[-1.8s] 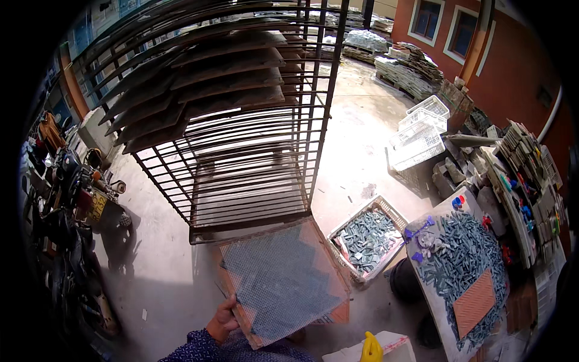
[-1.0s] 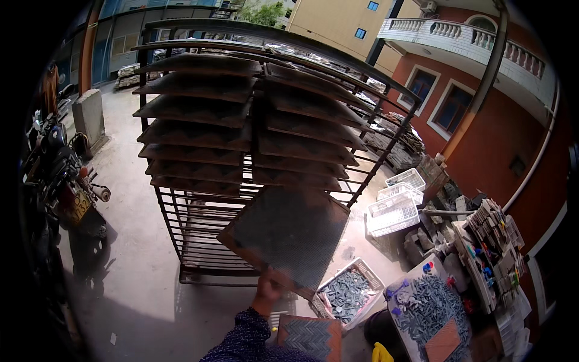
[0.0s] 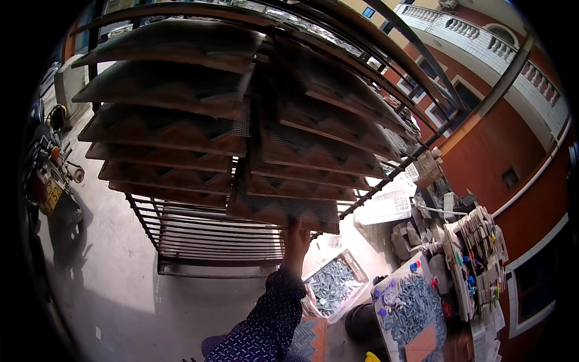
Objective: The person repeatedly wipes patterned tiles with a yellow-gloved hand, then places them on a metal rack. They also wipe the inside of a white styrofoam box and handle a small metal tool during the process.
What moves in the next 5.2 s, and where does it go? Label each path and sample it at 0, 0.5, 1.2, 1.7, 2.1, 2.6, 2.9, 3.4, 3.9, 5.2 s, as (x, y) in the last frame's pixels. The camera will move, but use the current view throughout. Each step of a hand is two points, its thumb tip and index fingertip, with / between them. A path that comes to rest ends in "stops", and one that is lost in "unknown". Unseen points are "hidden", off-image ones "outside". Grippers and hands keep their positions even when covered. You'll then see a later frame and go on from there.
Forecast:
small metal tweezers: hidden hidden (262, 328) outside outside outside outside outside outside outside
left hand: (300, 222)/(298, 211) (313, 215)/(306, 203) (275, 330)/(273, 335) outside outside outside outside outside outside outside
right hand: outside/(373, 354) outside outside outside outside outside outside outside outside outside

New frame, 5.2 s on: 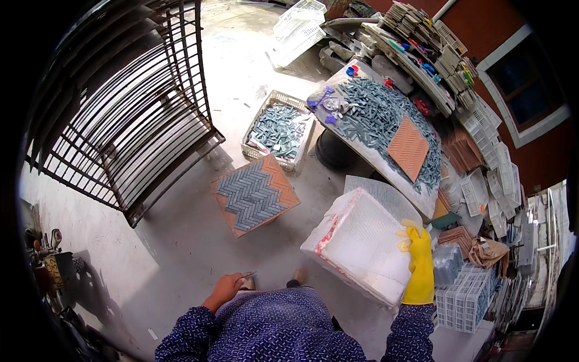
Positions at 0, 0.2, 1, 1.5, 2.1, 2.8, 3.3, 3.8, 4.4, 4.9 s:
small metal tweezers: (248, 275) (229, 272) (259, 284) (253, 282) (254, 281) (254, 280) (258, 285) (248, 288) (247, 289) (244, 284)
white mesh sheet: (373, 222) (319, 204) (252, 199) (253, 200) (252, 197) (255, 202) (250, 195) stops
left hand: (244, 280)/(242, 281) (226, 278)/(225, 280) (258, 287)/(261, 292) (251, 287)/(253, 288) (251, 285)/(253, 288) (252, 284)/(254, 289) (256, 289)/(258, 294) (247, 292)/(251, 297) (247, 292)/(251, 297) (245, 288)/(249, 292)
right hand: (411, 228)/(406, 222) (359, 195)/(350, 193) (273, 184)/(268, 186) (273, 183)/(267, 188) (270, 181)/(268, 186) (280, 179)/(286, 184) (251, 191)/(251, 176) (251, 182)/(256, 166) (236, 190)/(241, 174) (249, 206)/(248, 190)

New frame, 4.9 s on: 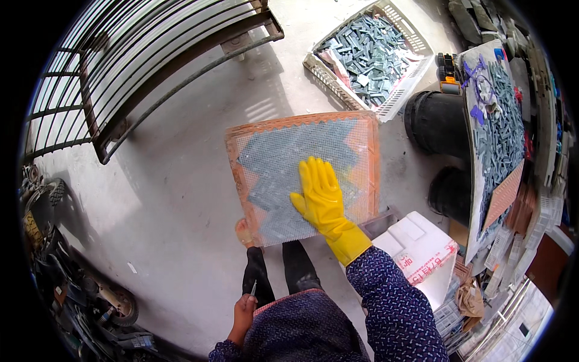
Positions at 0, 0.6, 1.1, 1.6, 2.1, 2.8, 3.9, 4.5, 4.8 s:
small metal tweezers: (253, 290) (260, 287) (263, 284) (241, 274) (230, 228) (235, 227) (242, 234) (240, 235) (237, 234)
left hand: (253, 298)/(257, 304) (258, 295)/(262, 302) (261, 293)/(265, 299) (247, 281)/(249, 284) (239, 230)/(240, 231) (243, 233)/(245, 234) (249, 238)/(254, 236) stops
right hand: (297, 194)/(305, 165) (311, 173)/(326, 144) (324, 137)/(348, 113) (317, 155)/(324, 122) (301, 156)/(304, 122) (310, 179)/(316, 148) (269, 208)/(281, 185) (261, 200)/(277, 179) (271, 225)/(278, 204)

